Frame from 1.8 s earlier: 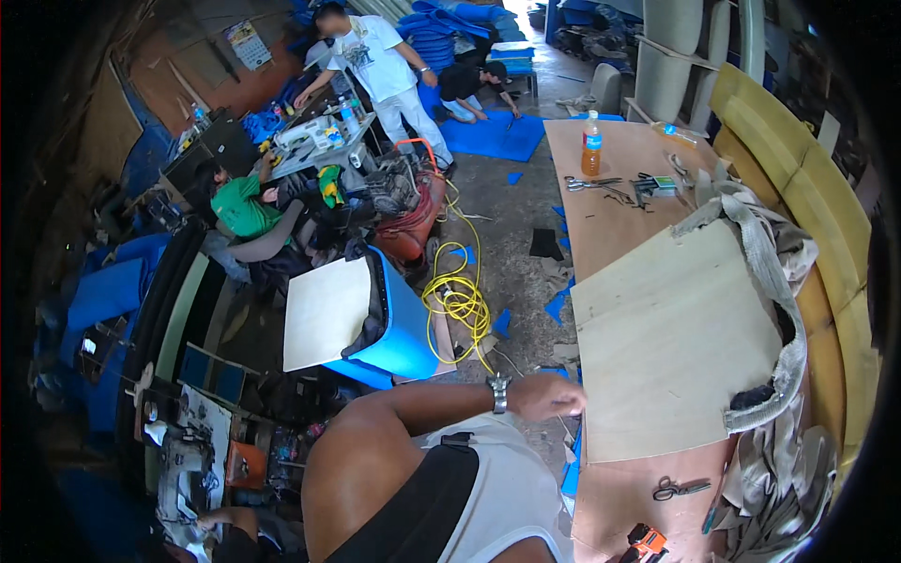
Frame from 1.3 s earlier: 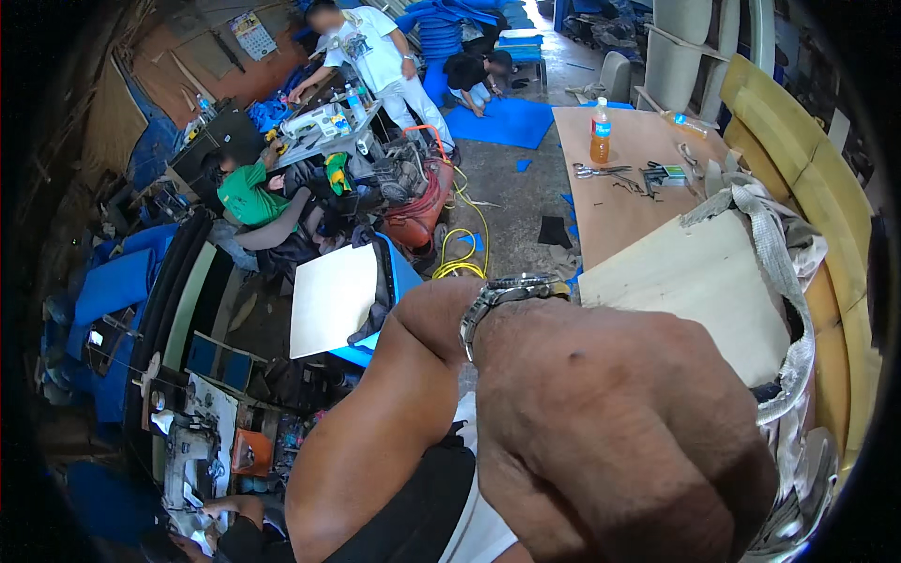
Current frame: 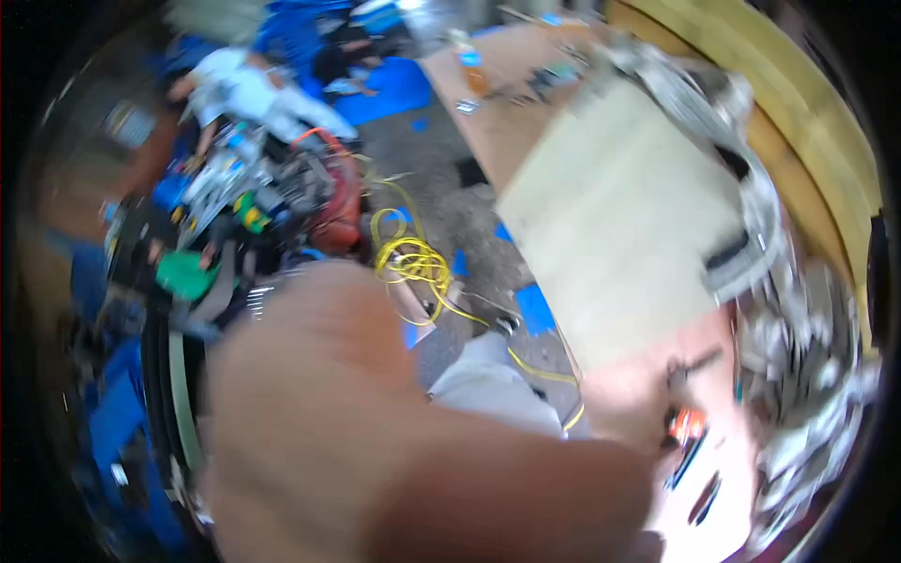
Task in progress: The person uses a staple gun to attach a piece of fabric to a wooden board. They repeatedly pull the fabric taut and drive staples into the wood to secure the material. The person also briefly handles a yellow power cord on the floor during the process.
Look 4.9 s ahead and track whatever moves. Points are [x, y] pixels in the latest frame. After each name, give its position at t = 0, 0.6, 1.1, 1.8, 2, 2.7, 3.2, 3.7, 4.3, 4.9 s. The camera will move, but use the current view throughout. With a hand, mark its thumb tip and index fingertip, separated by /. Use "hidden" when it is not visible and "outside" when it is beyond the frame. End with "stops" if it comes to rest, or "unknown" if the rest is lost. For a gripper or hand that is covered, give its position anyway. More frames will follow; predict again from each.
orange pneumatic staple gun: [684, 436] [684, 436] [684, 436] [684, 436] [684, 436] [684, 436] [673, 453] [653, 451] [746, 233] [701, 269]
wooden panel covered with grey fabric: [626, 218] [626, 218] [654, 200] [662, 207] [660, 211] [669, 202] [678, 213] [665, 207] [658, 203] [665, 180]
left hand: outside/[630, 490] outside/[685, 61] [740, 100]/[731, 129] [772, 193]/[765, 202] [769, 203]/[768, 216] [756, 183]/[779, 203] [750, 187]/[782, 203] [748, 197]/[784, 207] [744, 207]/[790, 213] [769, 165]/[782, 185]

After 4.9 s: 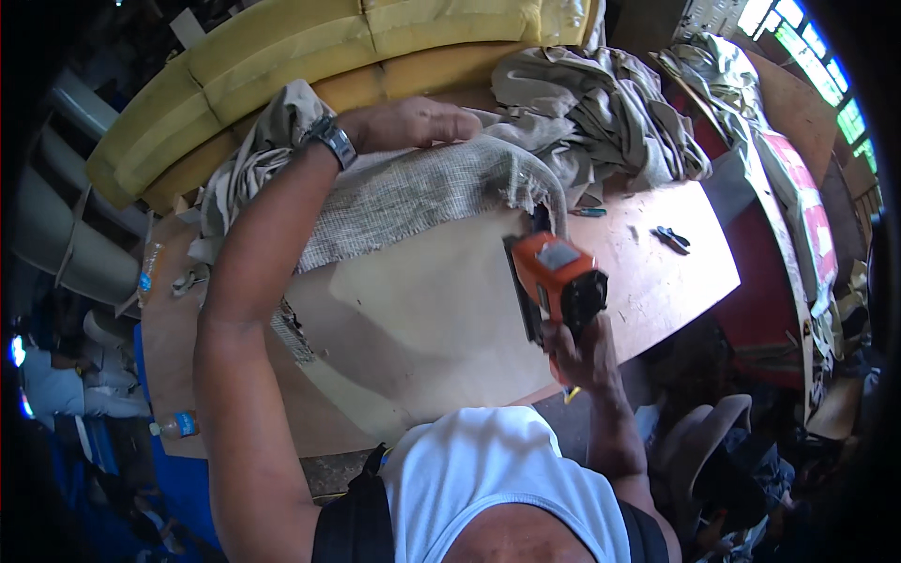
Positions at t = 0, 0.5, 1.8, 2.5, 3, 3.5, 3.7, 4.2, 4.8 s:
orange pneumatic staple gun: [555, 289] [535, 307] [522, 232] [536, 283] [509, 229] [503, 240] [523, 283] [528, 270] [492, 237]
wooden panel covered with grey fabric: [415, 281] [416, 283] [402, 292] [410, 306] [398, 297] [402, 300] [402, 300] [402, 305] [381, 296]
left hand: [464, 140]/[467, 122] [452, 137]/[457, 135] [462, 212]/[483, 138] [452, 160]/[455, 135] [452, 210]/[463, 141] [410, 154]/[423, 110] [423, 118]/[422, 112] [435, 189]/[437, 142] [380, 135]/[395, 108]
right hand: [544, 321]/[547, 320] [529, 350]/[528, 341] [510, 272]/[516, 264] [524, 309]/[530, 313] [500, 264]/[508, 273] [491, 281]/[500, 271] [510, 311]/[517, 302] [515, 307]/[517, 316] [479, 274]/[489, 276]

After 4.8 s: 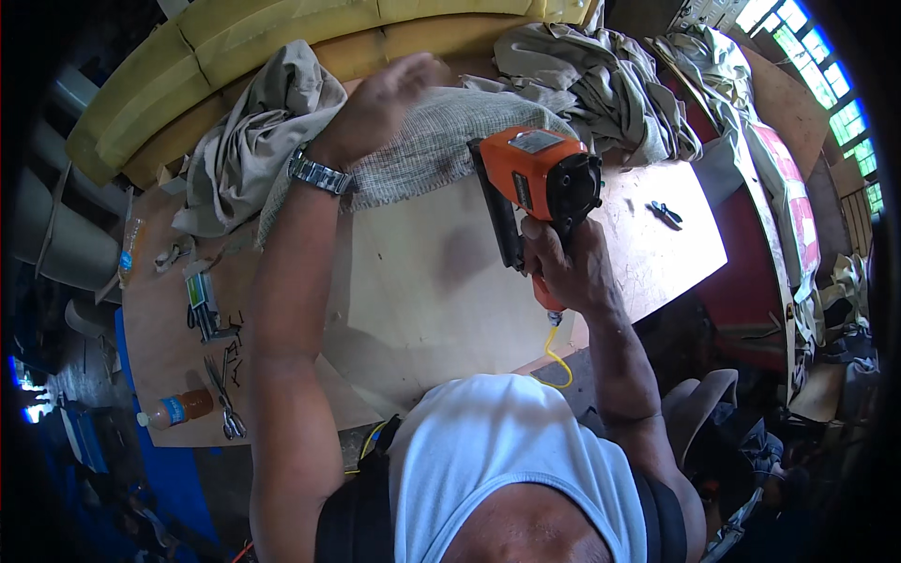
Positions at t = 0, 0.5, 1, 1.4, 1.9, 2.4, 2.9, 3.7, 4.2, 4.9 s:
orange pneumatic staple gun: [535, 186] [525, 182] [572, 284] [560, 324] [563, 321] [567, 312] [568, 313] [554, 325] [583, 301] [608, 180]
wooden panel covered with grey fabric: [420, 242] [420, 242] [458, 221] [469, 207] [512, 187] [528, 221] [558, 218] [506, 194] [521, 201] [476, 211]
left hand: [428, 76]/[430, 58] [354, 35]/[390, 46] [426, 100]/[426, 108] [472, 88]/[465, 98] [529, 104]/[523, 110] [512, 158]/[532, 120] [521, 104]/[523, 96] [530, 114]/[524, 119] [543, 129]/[538, 115] [541, 168]/[545, 110]
right hand: [525, 220]/[525, 226] [512, 223]/[515, 232] [563, 327]/[569, 310] [565, 360]/[566, 335] [566, 356]/[567, 337] [564, 344]/[565, 334] [562, 344]/[563, 338] [557, 364]/[558, 331] [577, 331]/[575, 323] [597, 213]/[590, 205]

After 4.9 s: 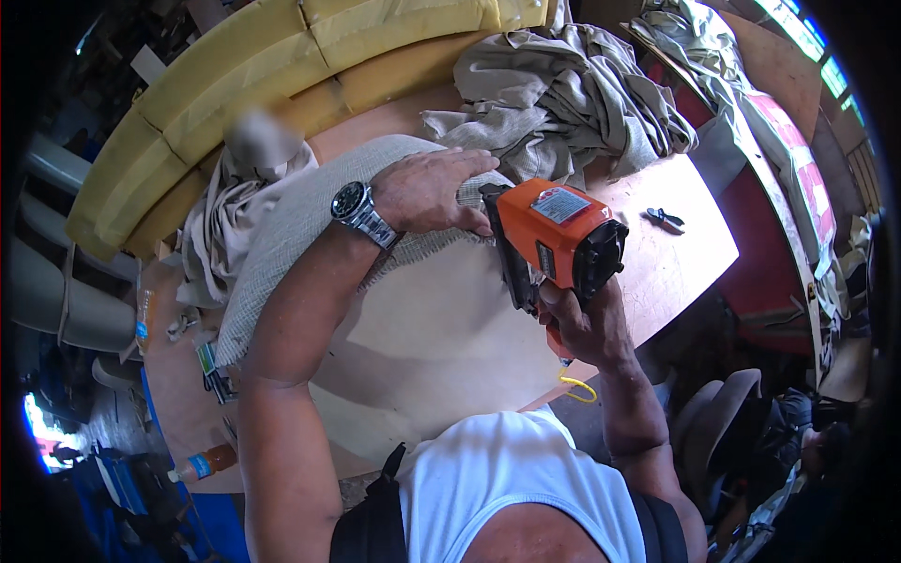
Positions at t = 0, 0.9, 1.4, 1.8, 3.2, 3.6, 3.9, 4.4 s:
orange pneumatic staple gun: [555, 239] [544, 274] [537, 274] [557, 250] [545, 312] [538, 315] [562, 274] [524, 241]
left hand: [485, 229]/[487, 156] [431, 118]/[436, 127] [458, 168]/[464, 155] [468, 224]/[471, 154] [435, 116]/[430, 112] [453, 155]/[451, 150] [459, 200]/[457, 159] [455, 237]/[446, 149]
right hand: [540, 285]/[536, 271] [527, 321]/[529, 306] [524, 317]/[525, 308] [543, 291]/[541, 288] [528, 351]/[532, 343] [530, 354]/[533, 352] [548, 321]/[550, 315] [509, 287]/[515, 273]

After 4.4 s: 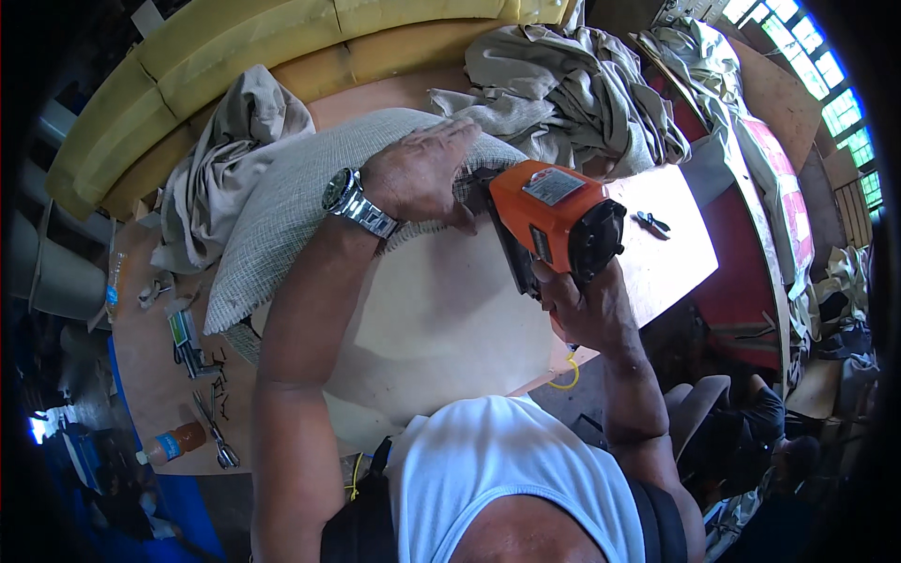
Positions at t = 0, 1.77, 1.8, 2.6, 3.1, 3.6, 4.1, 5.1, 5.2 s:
orange pneumatic staple gun: [553, 222] [605, 259] [600, 262] [595, 276] [594, 274] [593, 265] [625, 349] [533, 369] [530, 368]
wooden panel covered with grey fabric: [405, 281] [460, 201] [460, 201] [433, 187] [378, 276] [389, 279] [393, 277] [389, 287] [386, 287]
left hand: [473, 213]/[472, 125] [497, 288]/[475, 268] [508, 298]/[486, 281] [460, 208]/[373, 202] [207, 263]/[197, 293] [238, 210]/[199, 220] [381, 134]/[361, 133] [405, 126]/[398, 135] [413, 121]/[402, 130]
right hand: [538, 265]/[538, 254] [606, 276]/[608, 247] [604, 281]/[606, 251] [596, 299]/[598, 268] [593, 296]/[596, 265] [592, 289]/[597, 254] [622, 375]/[620, 364] [522, 395]/[524, 393] [518, 397]/[520, 394]

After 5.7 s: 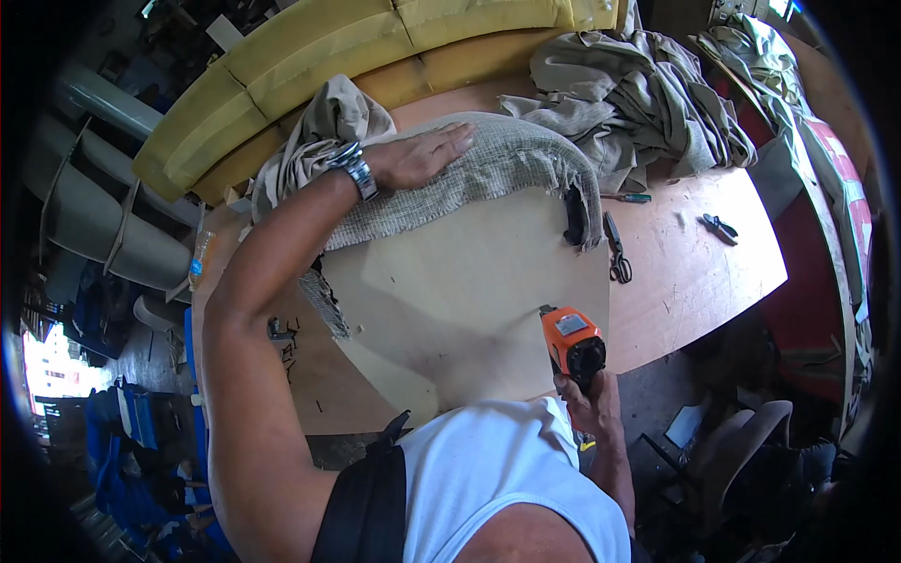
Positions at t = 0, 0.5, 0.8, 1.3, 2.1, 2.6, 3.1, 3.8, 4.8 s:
orange pneumatic staple gun: [573, 346] [524, 229] [505, 204] [497, 210] [603, 341] [648, 324] [674, 280] stops
wooden panel covered with grey fabric: [453, 265] [438, 263] [432, 256] [425, 255] [465, 257] [490, 263] [458, 265] [468, 265] [494, 228]
left hand: [466, 144]/[468, 126] [461, 175]/[481, 133] [459, 176]/[483, 133] [446, 216]/[458, 129] [566, 392]/[596, 361] [495, 188]/[472, 145] [432, 372]/[406, 364] [356, 347]/[371, 333] [350, 333]/[338, 324]
right hand: [558, 379]/[566, 376] [522, 272]/[529, 264] [502, 248]/[519, 245] [496, 252]/[512, 245] [585, 366]/[585, 370] [647, 352]/[649, 348] [674, 304]/[675, 272] [572, 269]/[603, 223] [565, 288]/[606, 266]

